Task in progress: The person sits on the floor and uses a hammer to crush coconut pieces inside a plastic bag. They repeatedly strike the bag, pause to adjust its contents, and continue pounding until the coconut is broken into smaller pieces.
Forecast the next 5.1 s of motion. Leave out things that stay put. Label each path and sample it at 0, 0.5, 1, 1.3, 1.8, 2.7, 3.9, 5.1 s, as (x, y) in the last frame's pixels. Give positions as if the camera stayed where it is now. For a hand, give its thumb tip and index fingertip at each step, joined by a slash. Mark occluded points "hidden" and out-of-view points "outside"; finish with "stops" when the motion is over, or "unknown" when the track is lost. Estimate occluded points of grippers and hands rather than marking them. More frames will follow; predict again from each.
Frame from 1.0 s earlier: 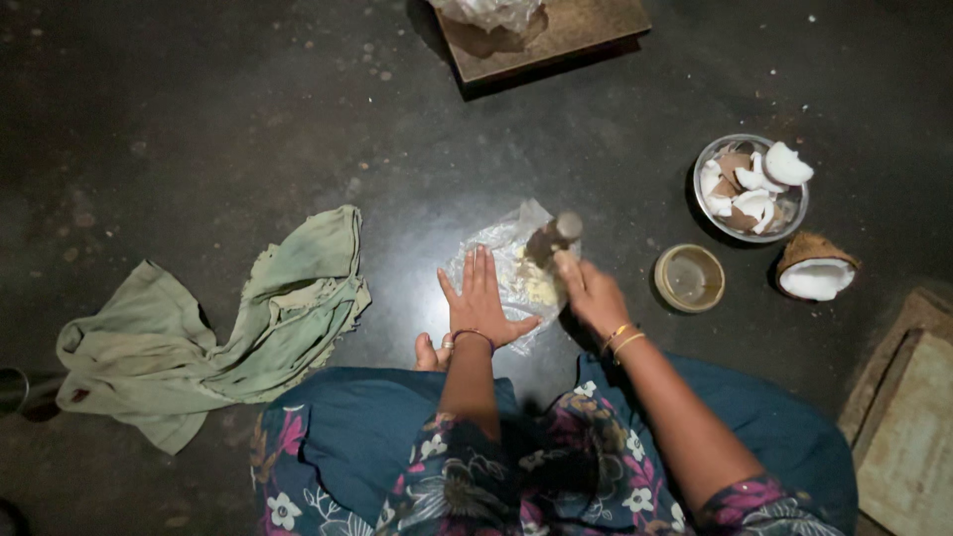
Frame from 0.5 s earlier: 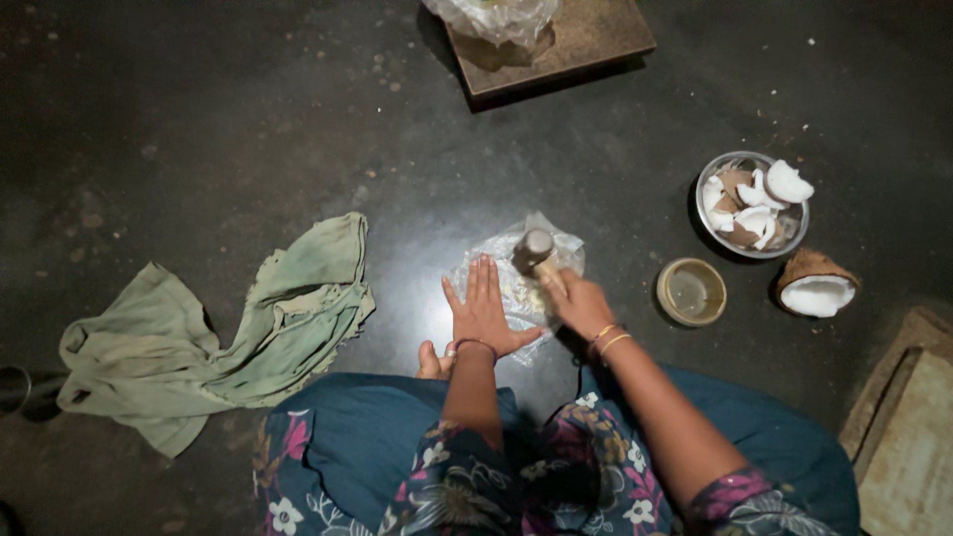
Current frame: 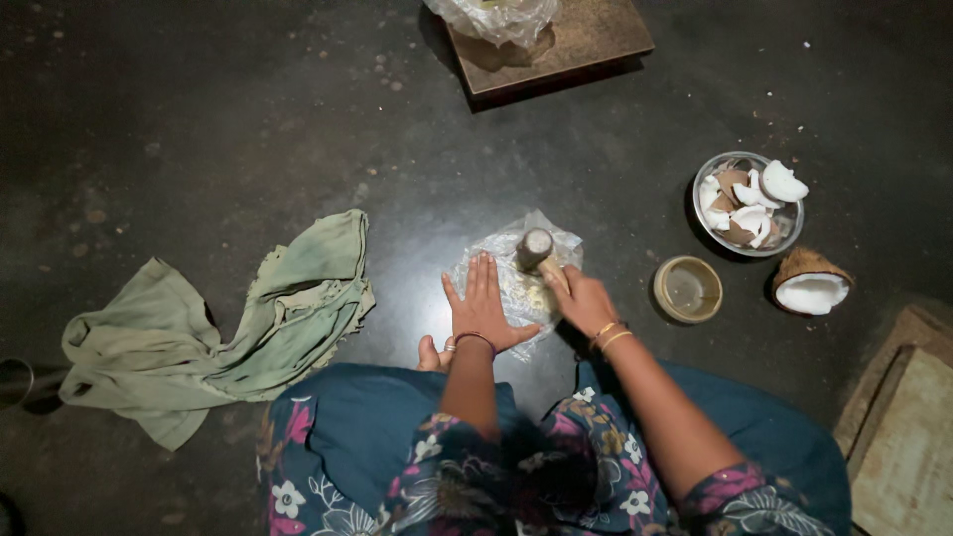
hammer with wooden handle: (543, 264) (551, 274) (545, 273) (552, 264) (538, 278) (569, 282) (609, 272) (595, 273)
clear plastic bag with pale food pieces: (518, 281) (509, 282) (510, 279) (509, 278) (513, 278) (527, 264) (525, 253) (523, 255)
left hand: (537, 330)/(488, 258) (513, 367)/(512, 315) (522, 380)/(526, 323) (525, 377)/(523, 323) (529, 378)/(527, 325) (525, 351)/(529, 305) (523, 358)/(527, 307) (528, 358)/(524, 313)
right hand: (549, 277)/(561, 278) (557, 290)/(566, 287) (552, 291)/(564, 292) (557, 287)/(567, 288) (545, 299)/(557, 295) (574, 299)/(586, 299) (610, 291)/(607, 296) (593, 284)/(600, 299)

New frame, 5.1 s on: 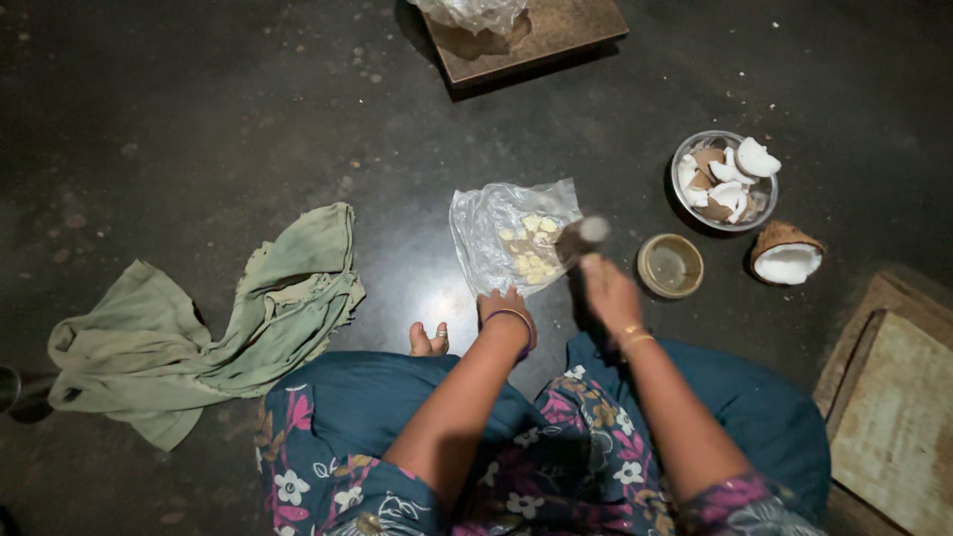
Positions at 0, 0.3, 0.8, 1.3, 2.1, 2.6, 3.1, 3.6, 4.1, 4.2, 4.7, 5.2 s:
hammer with wooden handle: (585, 252) (587, 252) (578, 255) (569, 270) (563, 253) (550, 252) (537, 254) (516, 251) (524, 262) (526, 262) (529, 277) (527, 278)
left hand: (523, 337)/(517, 294) (519, 341)/(517, 294) (520, 336)/(517, 296) (523, 331)/(515, 292) (514, 302)/(487, 252) (504, 297)/(489, 256) (505, 301)/(488, 256) (508, 306)/(489, 260) (508, 303)/(488, 256) (510, 306)/(487, 256) (515, 315)/(478, 249) (511, 312)/(480, 251)
right hand: (584, 262)/(590, 277) (591, 263)/(593, 281) (585, 265)/(583, 285) (574, 277)/(576, 296) (565, 264)/(565, 279) (554, 263)/(559, 279) (541, 260)/(550, 275) (520, 259)/(533, 270) (529, 273)/(541, 283) (529, 269)/(540, 282) (537, 279)/(547, 291) (535, 289)/(545, 300)

